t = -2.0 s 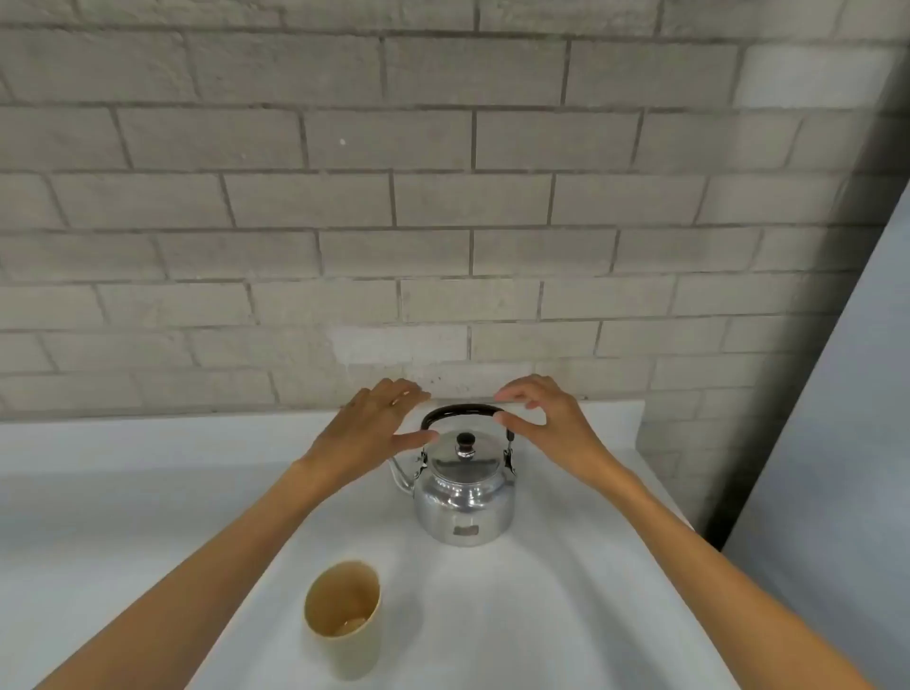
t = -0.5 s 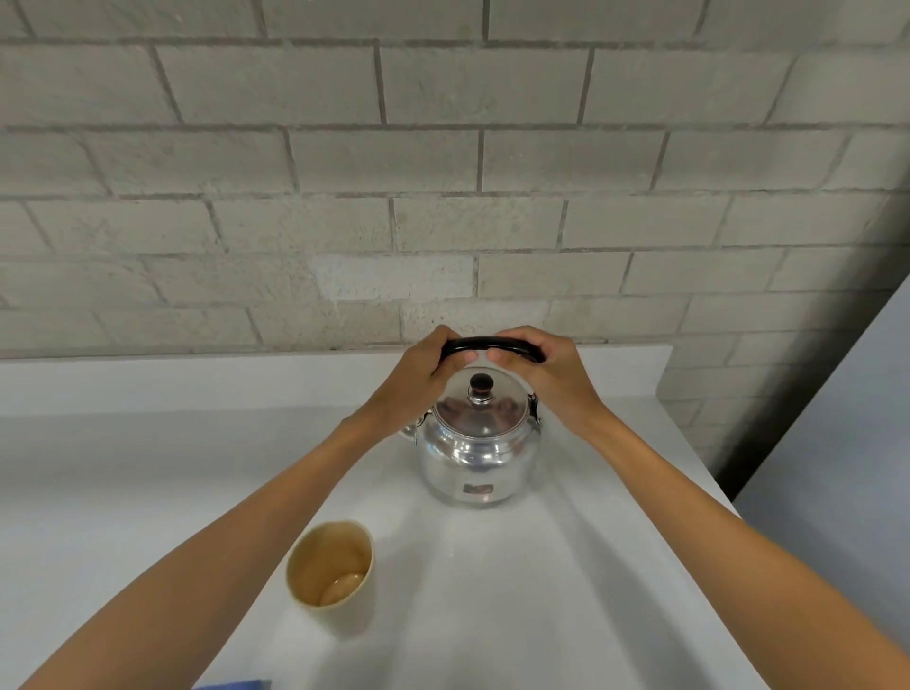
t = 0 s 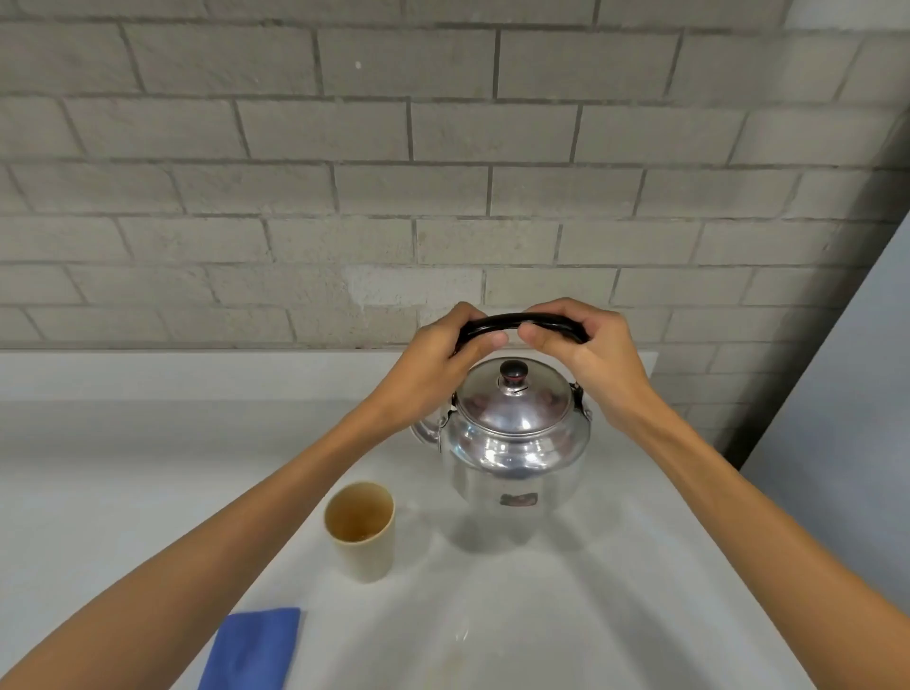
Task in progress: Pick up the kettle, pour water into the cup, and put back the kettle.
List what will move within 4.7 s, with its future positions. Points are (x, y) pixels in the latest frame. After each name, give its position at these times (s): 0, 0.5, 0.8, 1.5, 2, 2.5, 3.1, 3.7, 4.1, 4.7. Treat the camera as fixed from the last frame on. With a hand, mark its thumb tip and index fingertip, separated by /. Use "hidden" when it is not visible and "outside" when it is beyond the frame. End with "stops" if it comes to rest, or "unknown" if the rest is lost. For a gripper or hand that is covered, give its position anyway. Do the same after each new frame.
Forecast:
silver kettle with black handle: (515, 432) (505, 511) (492, 527) (512, 516) (520, 508) (529, 511) (533, 507) (535, 500) (538, 496) (522, 503)
left hand: (503, 332)/(494, 333) (415, 488)/(398, 398) (378, 571)/(360, 457) (382, 564)/(365, 487) stops
right hand: (518, 327)/(520, 314) (481, 402)/(480, 390) (456, 419)/(455, 407) (450, 415)/(448, 401) (453, 411)/(452, 397) (455, 414)/(459, 400) (456, 410)/(458, 394) (453, 404)/(455, 388) (452, 401)/(454, 384) (463, 401)/(462, 387)

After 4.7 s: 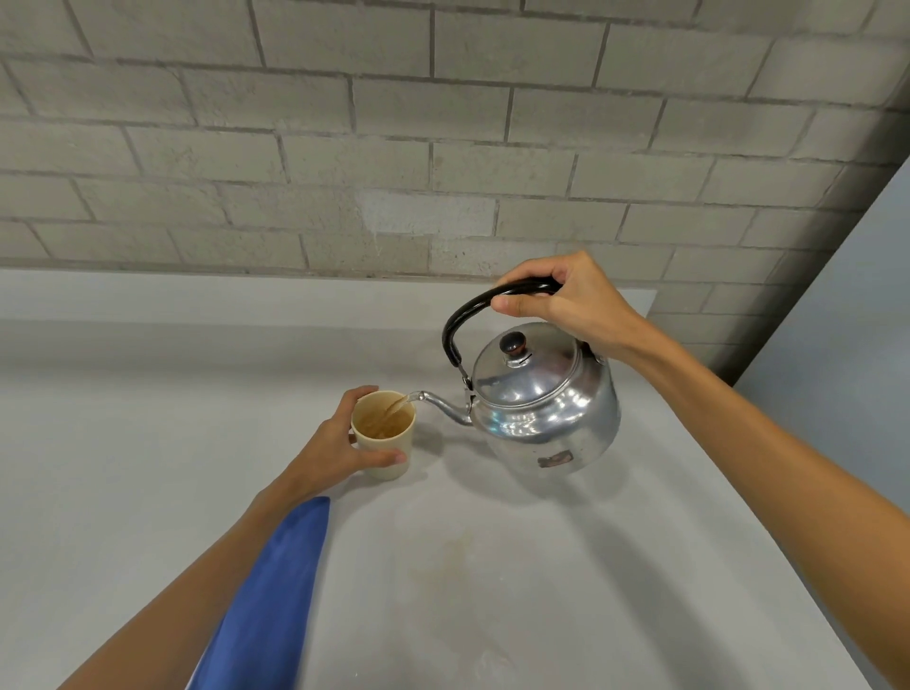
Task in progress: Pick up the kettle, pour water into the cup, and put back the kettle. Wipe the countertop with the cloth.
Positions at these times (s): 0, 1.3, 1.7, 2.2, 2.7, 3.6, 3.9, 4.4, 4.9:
silver kettle with black handle: (539, 397) (485, 367) (484, 346) stops
folded blue cloth: (270, 600) (270, 600) (270, 600) (270, 600) (270, 600) (270, 600) (297, 567) (318, 571) (407, 594)
left hand: (406, 460)/(384, 389) (491, 277)/(481, 302) (483, 267)/(479, 282) (484, 275)/(467, 255) (451, 333)/(452, 305) (298, 573)/(302, 560) (261, 642)/(221, 595) (266, 662)/(247, 674) (369, 608)/(328, 643)
right hand: (490, 306)/(489, 294) (500, 293)/(494, 287) (496, 277)/(491, 271) (496, 282)/(519, 249) (520, 293)/(515, 280) (367, 510)/(354, 505) (310, 531)/(318, 501) (320, 520)/(319, 495) (416, 542)/(414, 491)

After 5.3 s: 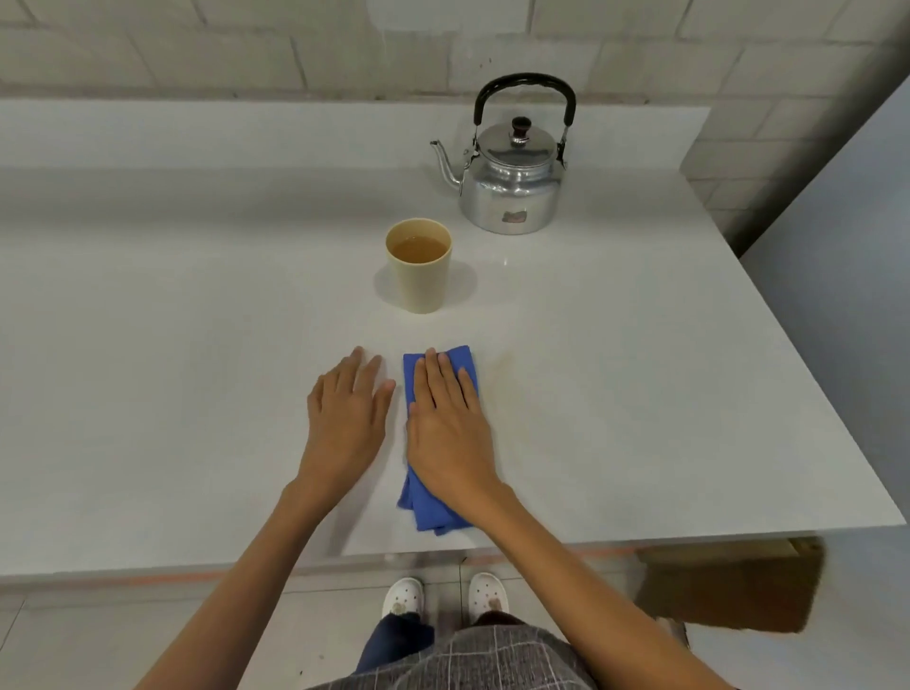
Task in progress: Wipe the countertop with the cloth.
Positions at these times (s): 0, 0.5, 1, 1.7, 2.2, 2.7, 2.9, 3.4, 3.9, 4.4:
folded blue cloth: (439, 438) (536, 399) (495, 435) (548, 329) (521, 456) (544, 389) (483, 391) (486, 495) (407, 410) (411, 406)
left hand: (385, 381)/(373, 353) (394, 395)/(376, 357) (392, 396)/(374, 355) (394, 398)/(375, 357) (394, 398)/(375, 356) (393, 397)/(376, 360) (377, 397)/(372, 364) (310, 424)/(335, 403) (319, 461)/(302, 423) (392, 438)/(356, 424)
right hand: (417, 401)/(428, 352) (507, 364)/(520, 322) (454, 419)/(463, 363) (518, 317)/(516, 280) (486, 449)/(466, 397) (513, 372)/(506, 329) (437, 381)/(429, 338) (442, 492)/(411, 444) (349, 377)/(357, 336) (402, 345)/(420, 337)

